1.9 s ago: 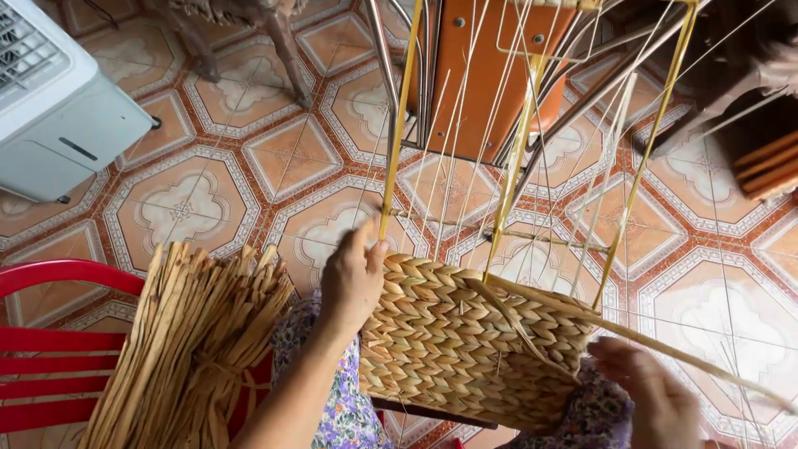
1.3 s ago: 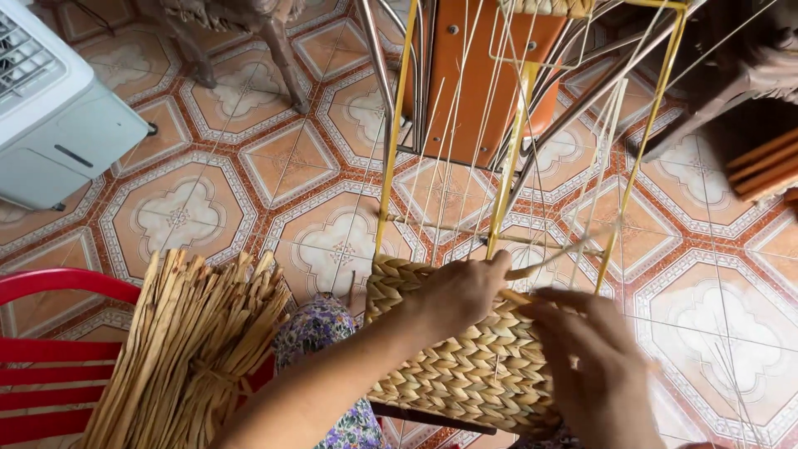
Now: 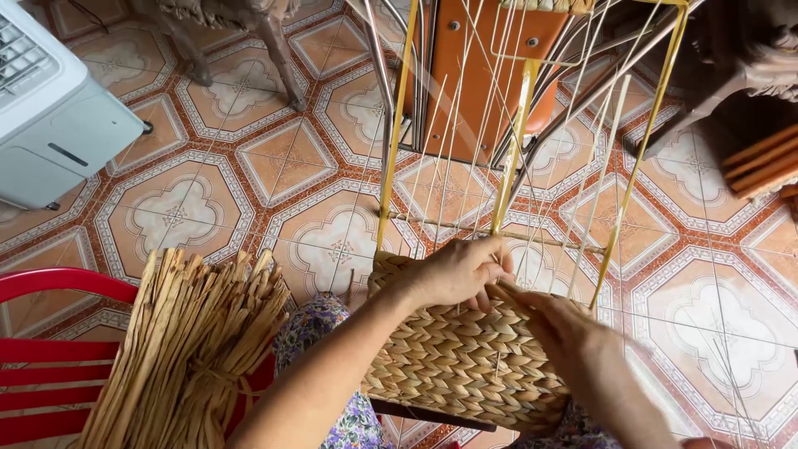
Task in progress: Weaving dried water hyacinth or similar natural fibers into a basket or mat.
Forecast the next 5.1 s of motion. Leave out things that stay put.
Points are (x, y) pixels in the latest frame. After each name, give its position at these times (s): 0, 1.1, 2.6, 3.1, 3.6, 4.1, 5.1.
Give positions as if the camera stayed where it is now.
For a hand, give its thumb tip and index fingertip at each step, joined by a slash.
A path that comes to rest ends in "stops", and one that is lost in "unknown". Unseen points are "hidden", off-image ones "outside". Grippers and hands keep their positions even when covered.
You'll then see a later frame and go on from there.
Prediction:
yellow wire frame with woven panel: (471, 324) (474, 329) (477, 336) (473, 332) (483, 319) (489, 310) (460, 308)
long dried hyacinth strand: (517, 297) (590, 287) (581, 291) (565, 301) (575, 295) (583, 290) (581, 306)
flat dried hyacinth strand: hidden hidden hidden hidden hidden (160, 374) (770, 344)
left hand: (506, 266)/(506, 265) (514, 273)/(517, 275) (531, 277)/(532, 277) (532, 273)/(534, 269) (204, 288)/(203, 280) (201, 311)/(195, 310) (540, 290)/(538, 276)
right hand: (529, 328)/(525, 300) (601, 299)/(587, 275) (576, 290)/(562, 281) (584, 310)/(603, 311) unknown

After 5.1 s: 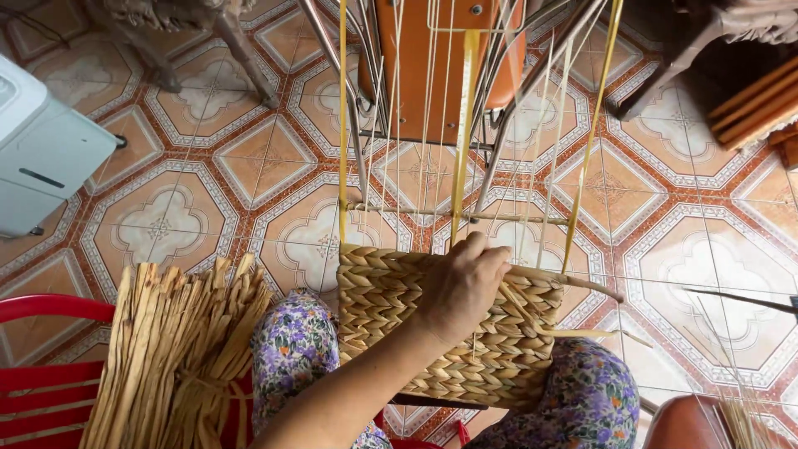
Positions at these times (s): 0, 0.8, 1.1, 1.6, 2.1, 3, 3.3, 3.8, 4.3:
yellow wire frame with woven panel: (430, 293) (444, 326) (448, 326) (449, 329) (445, 328) (450, 332) (440, 333) (461, 331) (442, 330)
long dried hyacinth strand: (555, 278) (608, 290) hidden hidden hidden hidden hidden hidden hidden
flat dried hyacinth strand: (742, 297) (651, 326) (626, 312) (666, 275) (615, 255) (544, 291) (540, 283) (715, 313) (562, 253)
left hand: (508, 267)/(505, 252) (499, 279)/(497, 266) (508, 258)/(498, 249) (509, 261)/(500, 257) (510, 264)/(507, 259) (509, 259)/(505, 249) (522, 266)/(521, 259) (538, 278)/(528, 278) (512, 276)/(515, 265)
right hand: (756, 382)/(746, 344) (510, 278)/(515, 268) (516, 311)/(535, 288) (532, 264)/(533, 253) (566, 257)/(554, 259) (557, 292)/(559, 280) (532, 321)/(544, 307) (577, 285)/(581, 274) (556, 254)/(556, 235)

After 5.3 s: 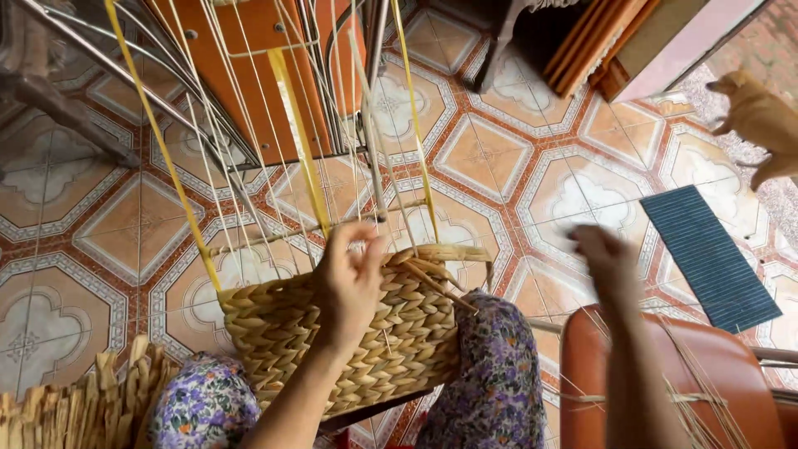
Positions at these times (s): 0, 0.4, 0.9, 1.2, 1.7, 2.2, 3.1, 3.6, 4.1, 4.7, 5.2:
yellow wire frame with woven panel: (343, 331) (336, 334) (331, 329) (328, 324) (331, 330) (336, 331) (333, 333) (342, 331) (336, 335) (339, 336) (344, 336)
flat dried hyacinth strand: (449, 253) (452, 254) (452, 255) (455, 252) (458, 254) (460, 256) (455, 254) (461, 252) (448, 254) (446, 260) (430, 267)
thin pale stick: hidden hidden hidden hidden hidden outside (583, 446) (675, 436) (642, 374) (498, 277) hidden
bundle of thin sticks: (680, 399) (680, 399) (680, 399) (680, 399) (700, 434) (708, 416) (643, 311) stops
left hand: (387, 243)/(379, 229) (415, 255)/(412, 234) (410, 243)/(411, 240) (411, 241)/(413, 239) (414, 243)/(416, 241) (411, 243)/(414, 242) (411, 239)/(411, 242) (415, 241)/(414, 241) (406, 241)/(407, 241) (407, 243)/(406, 240) (415, 253)/(413, 245)
right hand: (579, 241)/(568, 237) (685, 299)/(698, 296) unknown

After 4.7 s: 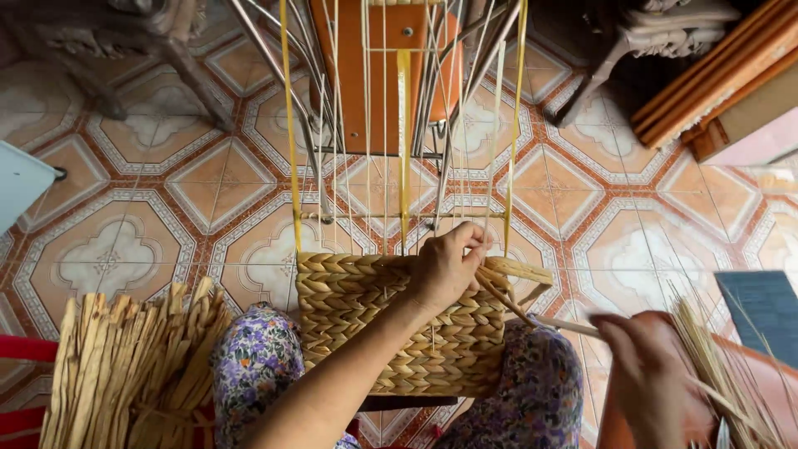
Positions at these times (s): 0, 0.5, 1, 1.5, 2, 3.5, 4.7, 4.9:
flat dried hyacinth strand: (517, 268) (501, 270) (514, 277) (516, 281) (516, 279) (446, 245) (445, 315) (438, 341)
left hand: (483, 243)/(482, 240) (492, 253)/(490, 246) (500, 262)/(489, 257) (493, 250)/(491, 252) (498, 247)/(493, 242) (496, 237)/(492, 230) (361, 434)/outside outside
right hand: (605, 325)/(600, 314) (521, 278)/(523, 271) (506, 250)/(510, 234) (511, 242)/(505, 235) (554, 232)/(542, 238) (512, 260)/(503, 245) (497, 255)/(486, 233) (490, 252)/(488, 248)

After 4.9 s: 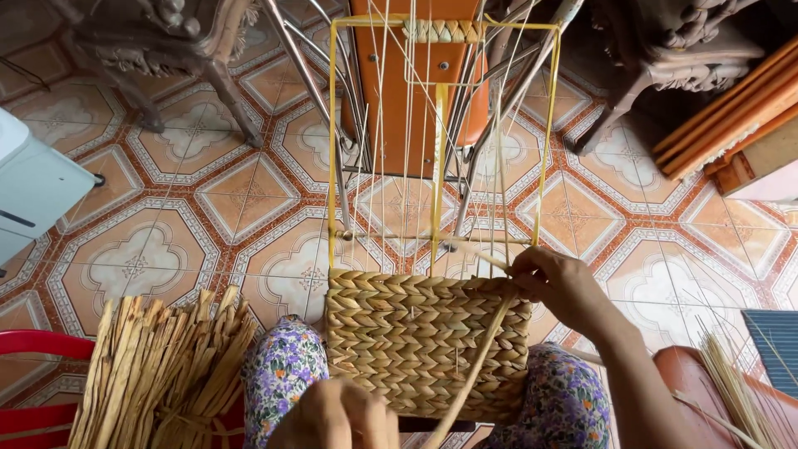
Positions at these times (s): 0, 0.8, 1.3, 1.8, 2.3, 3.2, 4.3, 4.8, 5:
yellow wire frame with woven panel: (426, 324) (425, 324) (433, 326) (431, 326) (435, 338) (433, 336) (432, 341) (432, 333) (431, 332)
flat dried hyacinth strand: (476, 362) (564, 338) (521, 276) (399, 422) (404, 403) (414, 368) (328, 396) (346, 428) (346, 435)
left hand: outside (528, 296)/(526, 280) (527, 275)/(499, 276) (503, 296)/(496, 276) (483, 240)/(459, 227) (471, 266)/(457, 239) (454, 278)/(458, 262) (473, 276)/(471, 275) (483, 259)/(477, 263)
right hand: (517, 279)/(515, 275) (512, 273)/(511, 262) (522, 276)/(525, 268) (529, 261)/(527, 258) (499, 266)/(501, 261) (497, 273)/(492, 264) (519, 262)/(510, 260) (489, 270)/(489, 261) (493, 264)/(491, 263)

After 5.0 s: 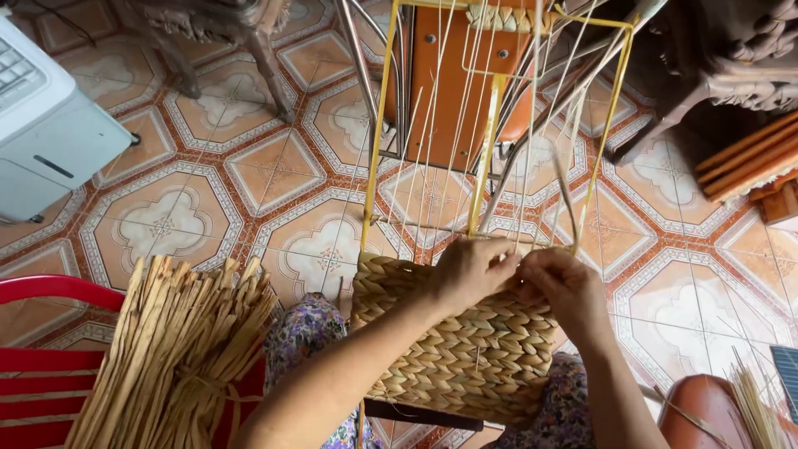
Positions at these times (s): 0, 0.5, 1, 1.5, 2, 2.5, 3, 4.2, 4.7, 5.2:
yellow wire frame with woven panel: (455, 327) (458, 325) (452, 315) (454, 310) (451, 319) (455, 336) (455, 335) (450, 324) stops
flat dried hyacinth strand: (362, 418) (478, 295) (439, 308) (444, 311) (445, 311) hidden hidden hidden hidden hidden
dried hyacinth strand: hidden hidden hidden (151, 351) (159, 239) (313, 314) (322, 308) (430, 215) (512, 239) (407, 356)
left hand: (519, 260)/(511, 263) (481, 263)/(467, 262) (293, 236)/(296, 221) (208, 279)/(210, 287) (147, 132)/(153, 109) (511, 272)/(505, 264) (499, 272)/(494, 279) (380, 178)/(369, 163) (512, 251)/(513, 253) (484, 281)/(468, 218)
right hand: (528, 265)/(525, 265) (517, 272)/(509, 263) (515, 264)/(520, 264) (524, 267)/(532, 274) (525, 265)/(528, 264) (539, 307)/(540, 297) (529, 279)/(530, 270) (503, 268)/(505, 263) (521, 262)/(520, 256) (501, 274)/(489, 266)

